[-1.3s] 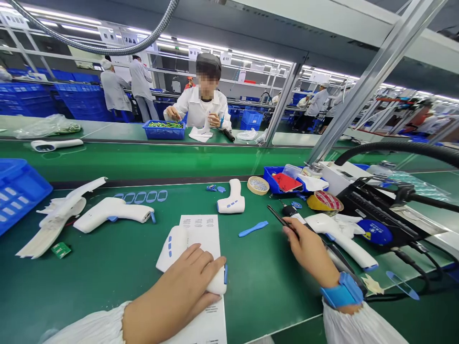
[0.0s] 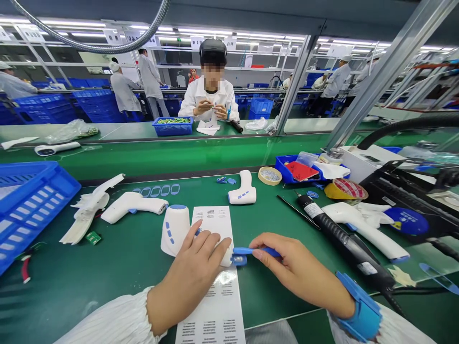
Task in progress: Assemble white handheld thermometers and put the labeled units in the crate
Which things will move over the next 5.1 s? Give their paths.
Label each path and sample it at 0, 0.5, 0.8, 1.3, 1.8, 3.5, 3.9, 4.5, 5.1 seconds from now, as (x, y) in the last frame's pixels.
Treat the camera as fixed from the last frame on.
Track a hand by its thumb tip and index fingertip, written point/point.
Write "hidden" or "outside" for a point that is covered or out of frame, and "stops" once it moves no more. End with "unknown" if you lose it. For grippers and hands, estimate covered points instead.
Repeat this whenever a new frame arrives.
white handheld thermometer: (188, 237) (193, 236) (193, 232) (193, 232) (186, 223) (159, 272) (119, 300) (161, 262) (202, 257)
white thermometer shell half: hidden hidden hidden hidden hidden hidden (222, 250) (202, 212) (199, 210)
blue plastic pry tool: (255, 252) (252, 256) (246, 251) (258, 238) (271, 226) (274, 223) stops
blue-framed clear display lens: hidden hidden hidden hidden hidden hidden hidden (183, 255) (216, 271)
left hand: (219, 253)/(230, 240) (228, 266)/(234, 243) (227, 263)/(232, 242) (229, 259)/(231, 242) (207, 237)/(205, 215) (152, 328)/(172, 323) (94, 338)/(90, 328) (115, 272)/(122, 274) (171, 254)/(173, 253)
right hand: (257, 249)/(251, 254) (247, 251)/(243, 260) (236, 249)/(236, 258) (237, 244)/(239, 251) (256, 229)/(251, 216) unknown

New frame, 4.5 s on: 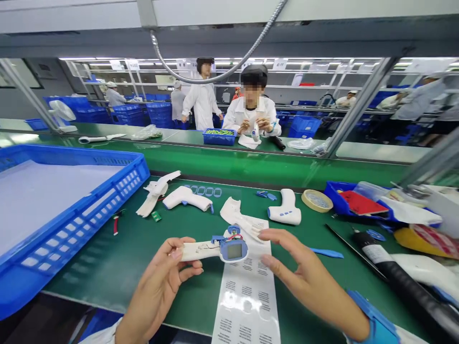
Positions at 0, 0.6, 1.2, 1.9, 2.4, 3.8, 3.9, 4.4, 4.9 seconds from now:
white handheld thermometer: (215, 249) (245, 260) (249, 265) (248, 258) stops
black tweezers: (353, 250) (353, 250) (345, 235) (296, 277) (290, 276) (282, 262) (283, 262) (285, 260) (294, 263)
blue-framed clear display lens: (234, 250) (257, 278) (257, 275) (252, 267) (250, 267) stops
left hand: (183, 245)/(188, 249) (218, 247)/(219, 247) (251, 290)/(259, 266) (241, 275)/(257, 256) (243, 277)/(258, 260) (242, 276)/(257, 263) stops
right hand: (266, 256)/(259, 239) (328, 250)/(317, 239) (348, 244)/(337, 233) (303, 286)/(285, 265) (291, 281)/(276, 268) (267, 266)/(257, 269) stops

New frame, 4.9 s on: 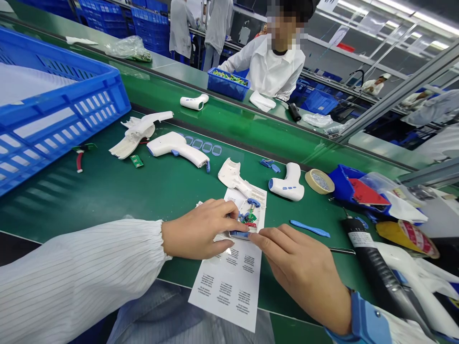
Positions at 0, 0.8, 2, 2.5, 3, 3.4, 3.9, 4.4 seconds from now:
white handheld thermometer: (240, 222) (242, 220) (250, 221) (253, 226) (245, 221) (241, 222) (238, 226) (239, 227)
black tweezers: (312, 246) (313, 243) (320, 242) (337, 257) (351, 269) stops
blue-framed clear display lens: (240, 235) (238, 235) hidden hidden (251, 231) (252, 230) (254, 229) (256, 228)
left hand: (231, 240)/(249, 232) (229, 242)/(248, 233) (247, 233)/(247, 238) (245, 236)/(240, 242) (249, 231)/(238, 239) (248, 231)/(257, 234) (242, 232)/(252, 238) (253, 226)/(264, 223)
right hand: (265, 241)/(252, 238) (265, 238)/(251, 239) (273, 235)/(260, 238) (334, 241)/(326, 232) (260, 242)/(257, 224) (264, 246)/(258, 228) (259, 244)/(250, 227) (261, 241)/(261, 219)

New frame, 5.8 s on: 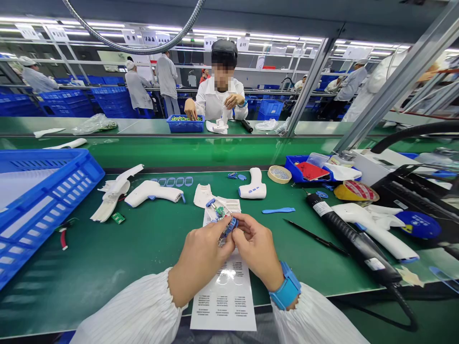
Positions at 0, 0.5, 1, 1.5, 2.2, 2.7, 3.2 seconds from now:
white handheld thermometer: (219, 217) (221, 212) (220, 211) (220, 212) (209, 229) (207, 226) (210, 217)
blue-framed clear display lens: (230, 226) (230, 219) (227, 215) (227, 214) (246, 228) (253, 229) (286, 246)
left hand: (228, 234)/(232, 218) (228, 228)/(230, 211) (227, 224)/(228, 207) (226, 223)/(227, 207) (213, 216)/(212, 201) (211, 217)/(210, 200) (227, 229)/(226, 209)
right hand: (235, 230)/(227, 218) (233, 225)/(230, 209) (231, 220)/(232, 206) (231, 221)/(232, 208) (249, 224)/(246, 214) (260, 218)/(251, 212) (298, 235)/(270, 230)

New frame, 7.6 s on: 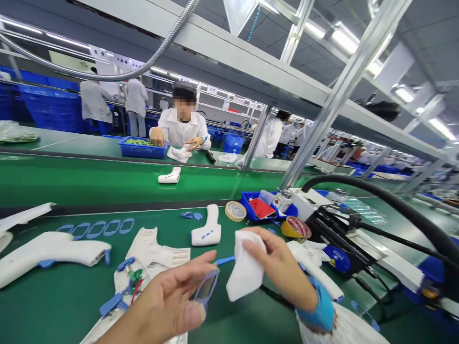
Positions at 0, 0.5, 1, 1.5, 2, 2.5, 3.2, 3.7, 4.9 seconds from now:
blue-framed clear display lens: (205, 290) (202, 309) (200, 323) stops
white wiping cloth: (245, 266) (298, 197) (279, 233) (229, 333) outside (213, 333) (232, 326) (211, 332) (232, 332)
right hand: (246, 238)/(240, 235) (294, 184)/(293, 182) unknown

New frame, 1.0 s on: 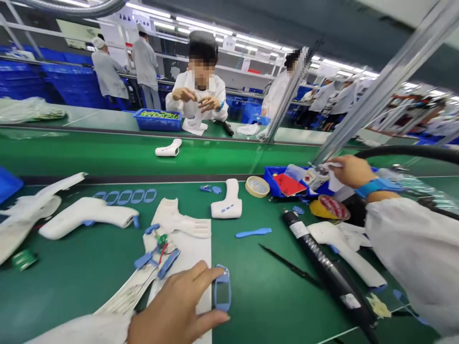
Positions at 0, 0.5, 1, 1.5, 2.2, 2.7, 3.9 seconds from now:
white wiping cloth: (312, 212) (254, 308) (245, 327) (237, 303) (257, 301) (234, 301) (257, 307)

